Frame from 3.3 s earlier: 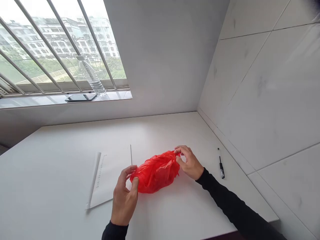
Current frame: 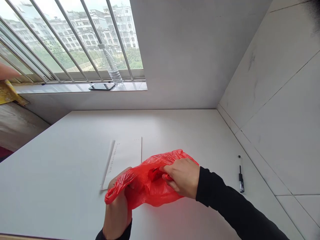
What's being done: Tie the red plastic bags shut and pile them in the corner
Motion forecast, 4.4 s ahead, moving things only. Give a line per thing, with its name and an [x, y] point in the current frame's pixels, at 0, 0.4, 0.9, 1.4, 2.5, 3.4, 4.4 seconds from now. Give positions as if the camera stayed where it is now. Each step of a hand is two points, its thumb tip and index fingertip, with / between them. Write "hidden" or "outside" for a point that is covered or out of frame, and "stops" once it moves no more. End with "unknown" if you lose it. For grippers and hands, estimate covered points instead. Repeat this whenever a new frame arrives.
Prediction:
red plastic bag: [151, 180] [152, 179] [157, 174] [159, 173] [158, 192] [171, 179] [159, 177]
left hand: [133, 173]/[130, 190] [140, 176]/[133, 189] [133, 168]/[124, 157] [127, 166]/[130, 169] [118, 182]/[127, 173] [145, 174]/[149, 179] [127, 177]/[133, 178]
right hand: [165, 179]/[169, 181] [169, 187]/[166, 183] [186, 146]/[177, 144] [189, 143]/[185, 155] [176, 164]/[180, 166] [182, 166]/[190, 168] [185, 141]/[182, 140]

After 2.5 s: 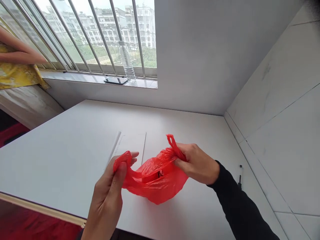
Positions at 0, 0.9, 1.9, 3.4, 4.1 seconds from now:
red plastic bag: [158, 178] [170, 172] [161, 165] [176, 182] [171, 179]
left hand: [125, 162]/[132, 157] [147, 162]/[150, 167] [133, 159]/[138, 161] [185, 156]/[175, 181] [194, 177]/[189, 168]
right hand: [177, 158]/[181, 160] [182, 162]/[189, 165] [189, 138]/[186, 137] [178, 156]/[171, 150] [178, 156]/[170, 149]

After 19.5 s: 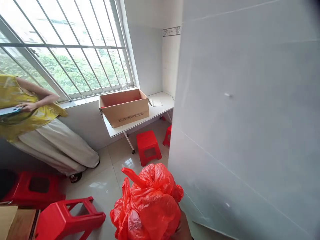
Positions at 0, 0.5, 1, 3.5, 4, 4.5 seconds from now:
bunch of red plastic bags: [147, 203] [122, 99] [146, 92] [158, 82] hidden hidden
right hand: [159, 227]/[160, 203] [129, 111]/[132, 108] [151, 94]/[153, 95] [172, 186]/[173, 185] outside unknown

